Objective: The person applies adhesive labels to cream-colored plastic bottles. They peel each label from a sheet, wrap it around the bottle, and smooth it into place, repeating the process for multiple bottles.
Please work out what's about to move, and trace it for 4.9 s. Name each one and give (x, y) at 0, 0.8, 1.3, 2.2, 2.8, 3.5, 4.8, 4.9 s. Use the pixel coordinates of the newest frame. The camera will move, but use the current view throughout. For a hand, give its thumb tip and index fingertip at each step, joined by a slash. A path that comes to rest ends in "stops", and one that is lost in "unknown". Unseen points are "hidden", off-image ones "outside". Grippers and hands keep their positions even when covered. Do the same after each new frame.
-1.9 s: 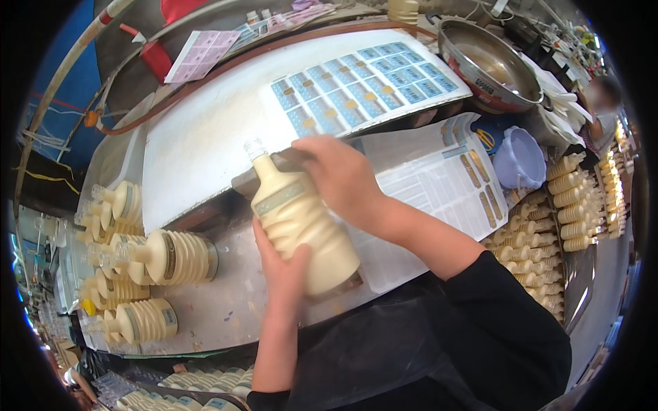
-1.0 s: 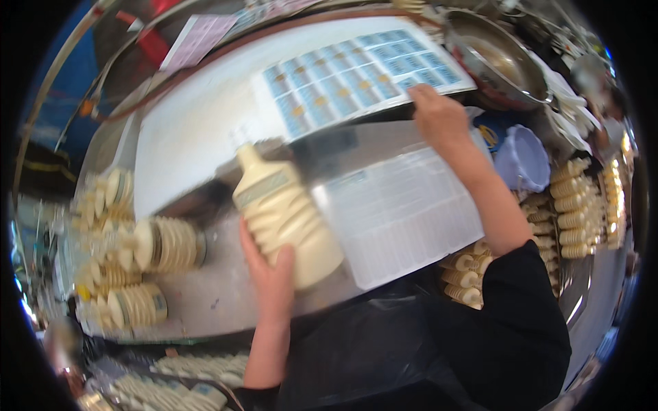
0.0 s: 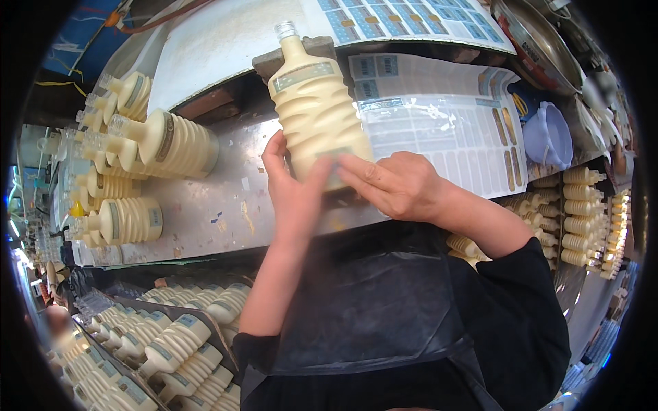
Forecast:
flat brown scraper card: (445, 150) (471, 126) (442, 153) (382, 205) (383, 204) (381, 204) (358, 138) (344, 148)
blue barcode label: (334, 161) (435, 59) (335, 157) (333, 162) (333, 163) (333, 164) (336, 170) (337, 172)
left hand: (324, 158)/(281, 133) (305, 164)/(276, 138) (320, 156)/(283, 127) (332, 171)/(284, 135) (324, 169)/(285, 134) (328, 170)/(285, 136) (337, 174)/(285, 137) (338, 174)/(285, 136)
right hand: (367, 181)/(349, 169) (448, 78)/(437, 74) (372, 175)/(349, 165) (346, 169)/(364, 120) (347, 167)/(363, 118) (347, 165)/(365, 119) (359, 144)/(354, 119) (353, 152)/(345, 126)

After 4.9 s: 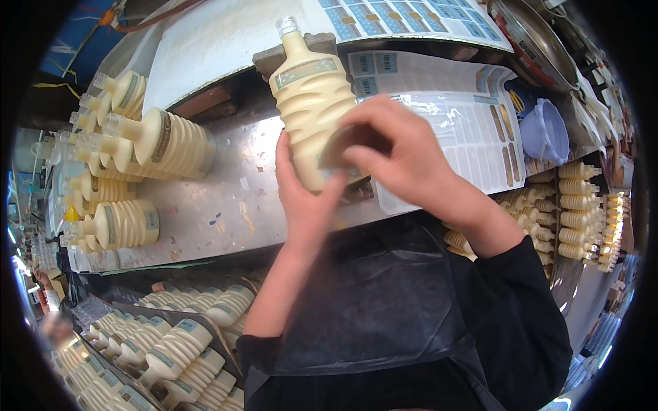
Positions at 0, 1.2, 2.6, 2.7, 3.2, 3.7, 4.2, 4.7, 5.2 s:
cream ribbed bottle: (320, 119) (322, 117) (314, 119) (309, 122) (302, 117) (319, 110) (314, 114) (322, 114) (322, 114)
flat brown scraper card: (347, 146) hidden (367, 133) (366, 148) (434, 158) (468, 165) (470, 196) (470, 208) (469, 224)
blue barcode label: (340, 171) (341, 163) (332, 167) (334, 167) (326, 156) hidden hidden hidden hidden
gold strip label: (497, 123) (497, 123) (497, 123) (497, 123) (497, 123) (497, 123) (486, 126) (472, 161) (461, 183)
left hand: (339, 172)/(284, 135) (308, 154)/(289, 138) (332, 185)/(284, 146) (327, 184)/(279, 148) (308, 179)/(270, 152) (319, 177)/(305, 146) (313, 181)/(301, 148) (405, 198)/(414, 184) (438, 200)/(443, 180)
right hand: (356, 149)/(348, 123) (362, 205)/(352, 201) (373, 141)/(372, 114) (370, 157)/(365, 137) (342, 206)/(330, 190) (479, 132)/(477, 124) (481, 169)/(484, 156) (473, 202)/(473, 181) (461, 183)/(457, 184)

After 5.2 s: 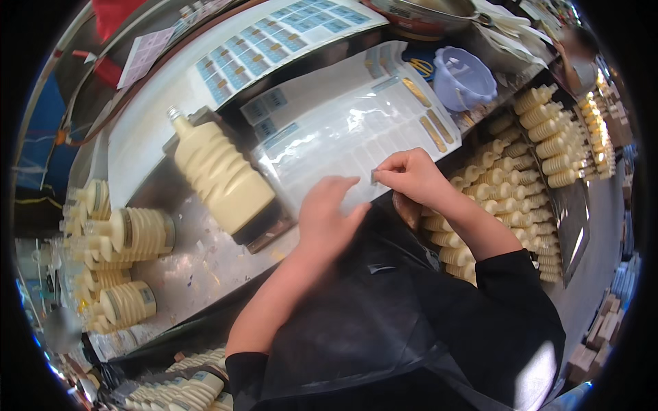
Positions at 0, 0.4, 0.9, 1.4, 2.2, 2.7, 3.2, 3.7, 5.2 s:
flat brown scraper card: (406, 211) (351, 215) (260, 162) (259, 169) (259, 168) (259, 166) (260, 164) (260, 164) (222, 141)
gold strip label: (373, 177) (284, 188) (188, 152) (197, 147) stops
left hand: (358, 202)/(354, 182) (279, 190)/(277, 182) (184, 164)/(186, 168) (187, 163)/(182, 164) (195, 151)/(185, 152) (193, 152)/(185, 151) (193, 155)/(185, 153) (193, 155)/(185, 152) (182, 160)/(188, 152)
right hand: (378, 176)/(379, 179) (300, 185)/(287, 168) (216, 134)/(225, 140) (223, 136)/(231, 140) (215, 139)/(226, 131) (217, 138)/(225, 131) (216, 134)/(222, 131) (217, 135)/(223, 132) (227, 138)/(222, 126)

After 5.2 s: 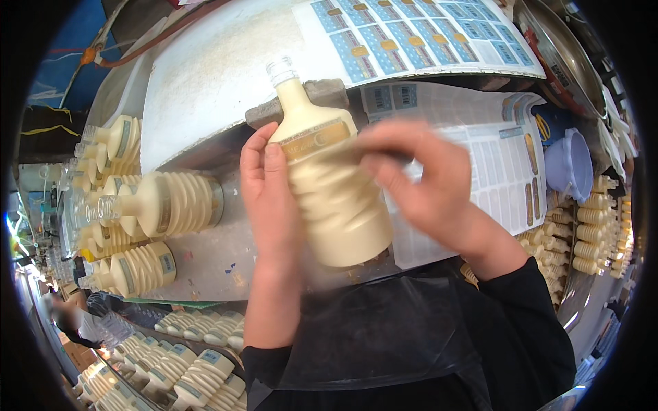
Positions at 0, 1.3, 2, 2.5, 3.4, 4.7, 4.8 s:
flat brown scraper card: (362, 154) (385, 180) (385, 180) (338, 133) (282, 126) (340, 111) (319, 93)
left hand: (271, 143)/(276, 127) (249, 145)/(285, 126) (272, 139)/(294, 128) (270, 145)/(290, 129) (257, 139)/(289, 128) (271, 139)/(292, 128) (272, 139)/(289, 129)
right hand: (371, 153)/(368, 131) (338, 119)/(334, 118) (340, 118)/(335, 118) (359, 144)/(350, 130) (303, 130)/(293, 98) (349, 97)/(349, 61) (325, 93)/(324, 51)

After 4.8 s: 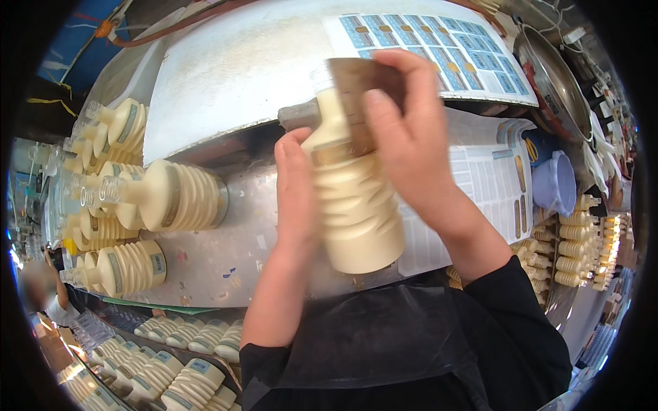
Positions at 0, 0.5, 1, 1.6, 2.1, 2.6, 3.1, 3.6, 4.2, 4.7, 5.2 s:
cream ribbed bottle: (355, 195) (353, 196) (350, 195) (354, 198) (358, 195) (347, 194) (348, 176) (344, 194) (343, 191) (349, 188) (350, 187)
flat brown scraper card: (362, 101) (382, 102) (383, 100) (318, 94) (356, 105) (381, 98) (421, 116) (450, 132) (480, 174) (460, 217) (435, 261)
gold strip label: (337, 153) (345, 151) (342, 151) (343, 150) (345, 149) (336, 151) (335, 148) (328, 150) (329, 142) (339, 135) (339, 134)
blue label with gold emblem: (470, 73) (470, 73) (470, 73) (470, 73) (470, 73) (470, 73) (470, 73) (470, 73) (471, 111) (365, 250) (371, 244)
left hand: (298, 140)/(311, 133) (312, 143)/(314, 135) (293, 147)/(311, 134) (303, 149)/(323, 133) (313, 144)/(320, 135) (293, 158)/(306, 140) (336, 189)/(310, 154) (350, 223)/(296, 178) (340, 242)/(298, 203) (337, 238)/(307, 199) (339, 242)/(307, 204)
right hand: (369, 102)/(371, 64) (387, 102)/(389, 68) (391, 101)/(394, 70) (331, 109)/(328, 69) (366, 101)/(364, 69) (385, 111)/(392, 81) (298, 216)/(300, 210) (461, 102)/(456, 87) (471, 125)/(464, 118) (414, 244)/(397, 244) (415, 230)/(403, 210)

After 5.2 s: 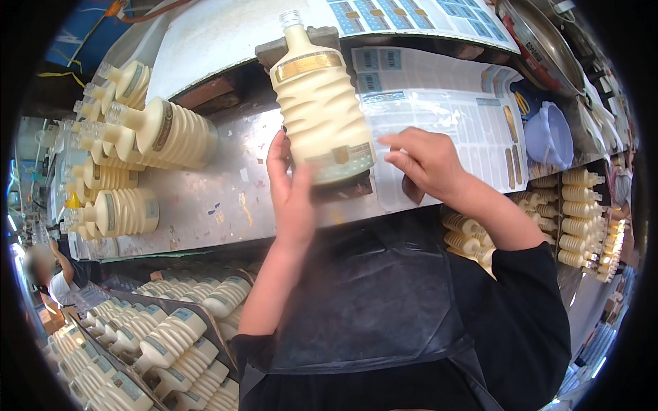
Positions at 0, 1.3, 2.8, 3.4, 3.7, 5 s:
flat brown scraper card: (413, 188) (392, 193) (396, 185) hidden hidden (391, 230)
blue label with gold emblem: (340, 160) (335, 158) (335, 158) (338, 161) (349, 152) (322, 162)
left hand: (310, 162)/(284, 133) (306, 158)/(285, 130) (304, 162)/(290, 138) (336, 171)/(296, 138) (327, 166)/(300, 138) (305, 177)/(279, 145)
right hand: (390, 156)/(375, 134) (358, 146)/(356, 129) (379, 132)/(362, 126) (354, 197)/(344, 185) (337, 213)/(325, 201) (376, 184)/(355, 140)

